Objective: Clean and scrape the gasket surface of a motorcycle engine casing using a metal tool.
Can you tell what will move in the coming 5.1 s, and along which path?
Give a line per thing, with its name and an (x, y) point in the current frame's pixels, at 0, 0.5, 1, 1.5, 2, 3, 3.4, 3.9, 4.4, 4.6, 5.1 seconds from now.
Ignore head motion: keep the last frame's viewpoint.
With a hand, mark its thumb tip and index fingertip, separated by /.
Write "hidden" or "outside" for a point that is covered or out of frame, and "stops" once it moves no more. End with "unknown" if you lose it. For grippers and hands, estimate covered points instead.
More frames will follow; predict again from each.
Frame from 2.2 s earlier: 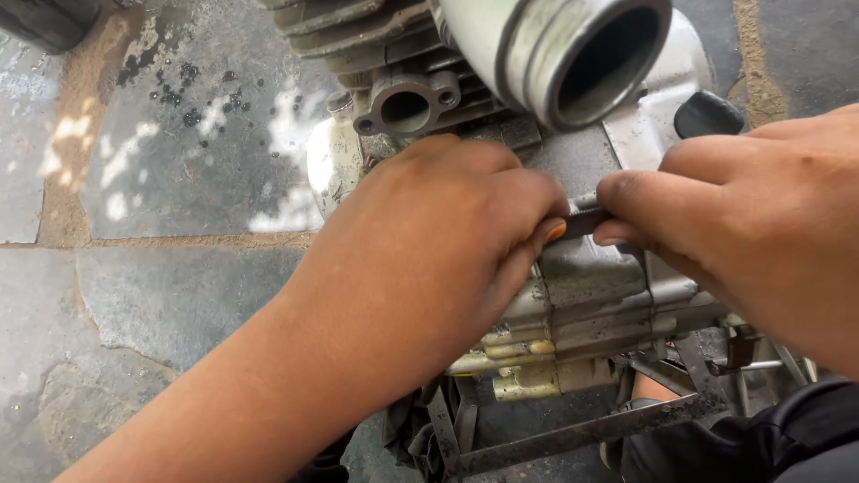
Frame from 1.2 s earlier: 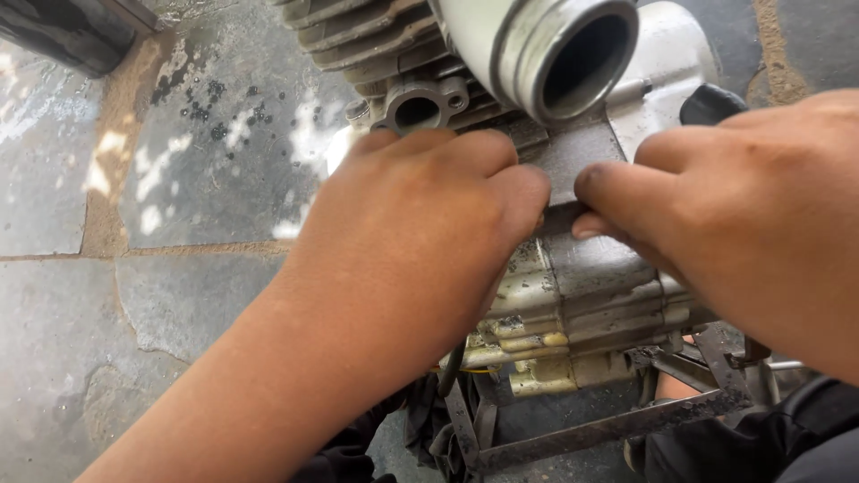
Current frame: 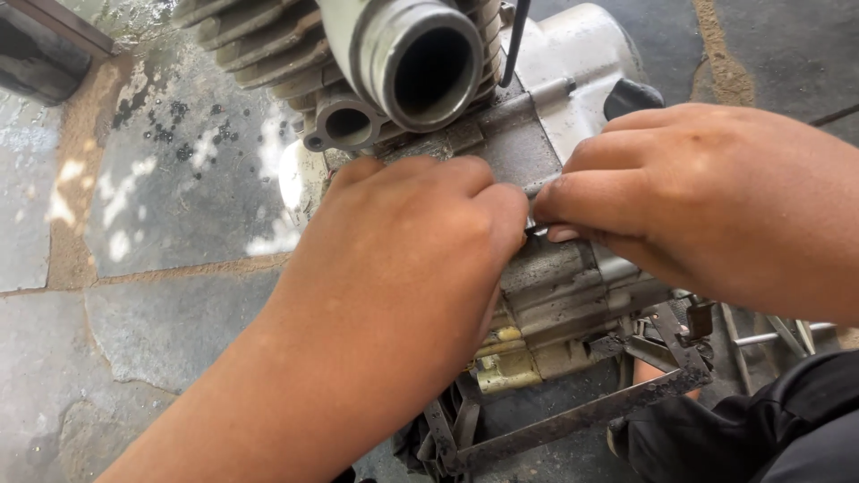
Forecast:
dark metal hacksaw blade: (536, 231) (529, 225) (515, 209) (447, 233) (505, 224) (605, 208) (603, 233) (597, 222) (581, 219) (578, 232) (559, 282)
left hand: (485, 253)/(493, 245) (487, 240)/(479, 242) (458, 240)/(469, 227) (414, 236)/(416, 222) (552, 186)/(548, 178) (453, 266)/(451, 252) (476, 293)/(481, 280) (462, 281)/(474, 266) (445, 278)/(456, 269) (461, 282)/(470, 265) (487, 272)/(476, 274)
right hand: (584, 242)/(543, 213) (555, 239)/(535, 203) (572, 211)/(541, 184) (509, 226)/(515, 203) (622, 172)/(636, 156) (691, 194)/(671, 168) (650, 231)/(629, 198) (637, 223)/(630, 191) (618, 224)/(606, 191) (620, 236)/(597, 192) (620, 347)/(600, 294)

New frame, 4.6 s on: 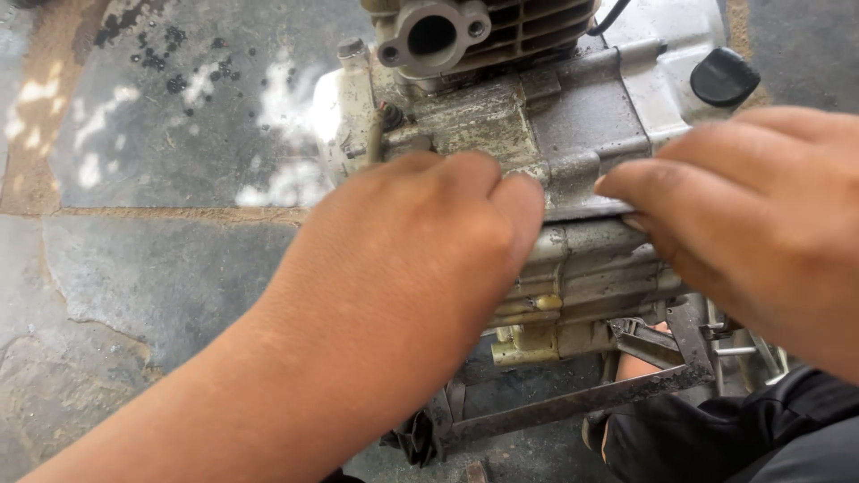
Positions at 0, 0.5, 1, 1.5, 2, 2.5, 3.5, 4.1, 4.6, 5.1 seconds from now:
dark metal hacksaw blade: (597, 219) (570, 266) (614, 292) (596, 272) (579, 254) (621, 199) (571, 189) (608, 202) (619, 194) (595, 212)
left hand: (469, 254)/(483, 236) (505, 243)/(494, 244) (581, 246)/(567, 240) (492, 242)/(476, 239) (501, 223)/(496, 225) (517, 224)/(509, 217) (520, 196)/(512, 182) (494, 198)/(506, 185) (514, 217)/(510, 215) (506, 228)/(499, 216)
right hand: (633, 231)/(618, 183) (612, 342)/(603, 286) (612, 322)/(637, 302) (562, 321)/(566, 278) (601, 279)/(676, 285) (668, 196)/(687, 179) (602, 204)/(606, 176) (630, 181)/(624, 150) (673, 207)/(654, 171) (642, 205)/(634, 174)

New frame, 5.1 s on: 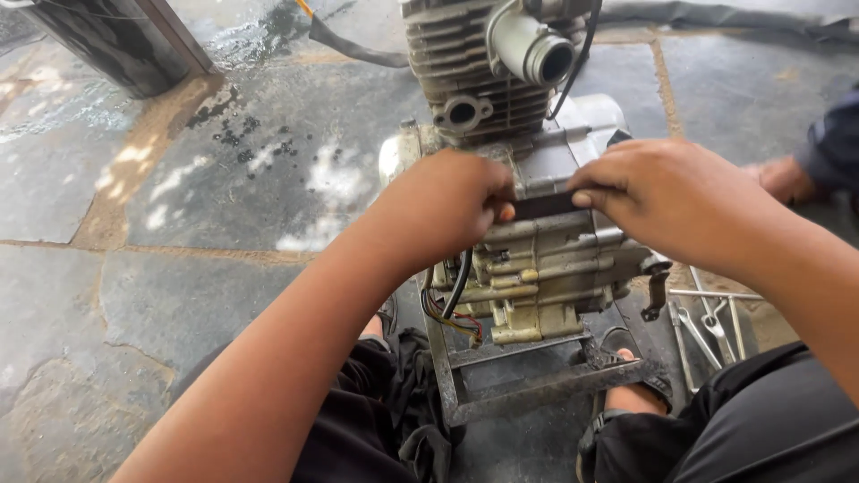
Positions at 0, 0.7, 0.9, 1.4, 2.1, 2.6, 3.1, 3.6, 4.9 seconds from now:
dark metal hacksaw blade: (553, 204) (540, 186) (546, 196) (552, 216) (549, 192) (603, 163) (598, 176) (593, 170) (530, 189)
left hand: (502, 211)/(499, 207) (479, 189)/(486, 189) (504, 206)/(495, 205) (501, 218)/(498, 218) (512, 199)/(499, 201) (556, 189)/(555, 181) (548, 198)/(547, 190) (543, 185)/(539, 183) (487, 197)/(475, 197)
right hand: (578, 199)/(574, 186) (565, 187)/(565, 174) (575, 193)/(568, 179) (581, 203)/(570, 193) (579, 186)/(574, 173) (634, 154)/(635, 147) (667, 157)/(658, 159) (656, 153)/(641, 154) (568, 176)/(553, 176)

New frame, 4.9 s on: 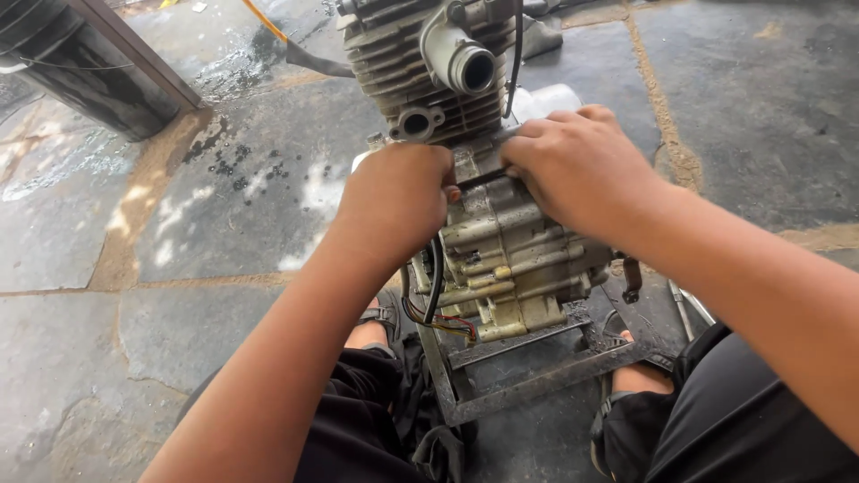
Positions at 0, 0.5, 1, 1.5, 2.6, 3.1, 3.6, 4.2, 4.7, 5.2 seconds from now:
dark metal hacksaw blade: (489, 176) (505, 189) (508, 193) (503, 178) (509, 198) (509, 189) (525, 187) (513, 188) (526, 219) (535, 255)
left hand: (448, 189)/(438, 190) (463, 197)/(451, 201) (469, 204)/(453, 208) (457, 194)/(451, 192) (458, 209)/(457, 205) (459, 203)/(455, 200) (469, 200)/(448, 202) (454, 205)/(451, 211) (467, 214)/(464, 218) (476, 213)/(473, 203)
right hand: (523, 158)/(510, 161) (539, 181)/(530, 179) (541, 183)/(537, 173) (534, 180)/(548, 185) (529, 189)/(550, 183) (535, 182)/(555, 174) (559, 190)/(580, 176) (552, 189)/(538, 175) (556, 231)/(566, 212) (546, 298)/(541, 283)

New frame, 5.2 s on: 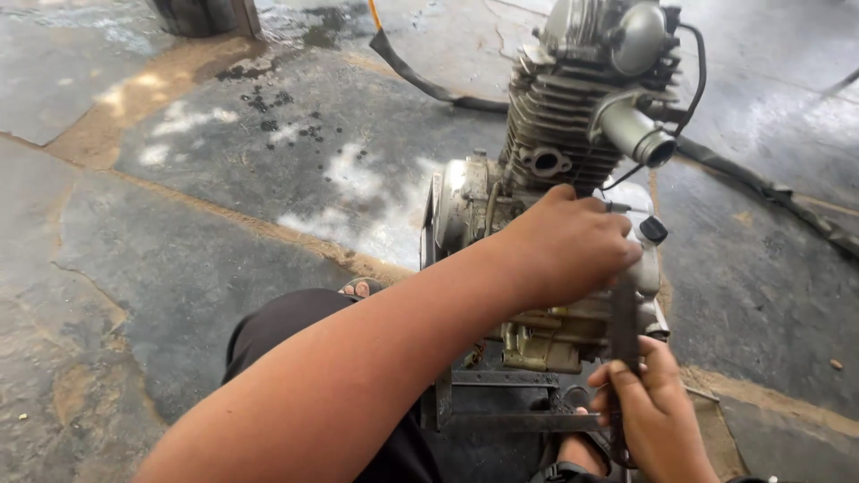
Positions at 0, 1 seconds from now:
dark metal hacksaw blade: (624, 335) (602, 285)
left hand: (606, 279)/(604, 269) (544, 239)/(523, 242)
right hand: (602, 375)/(599, 360) (568, 324)/(561, 320)

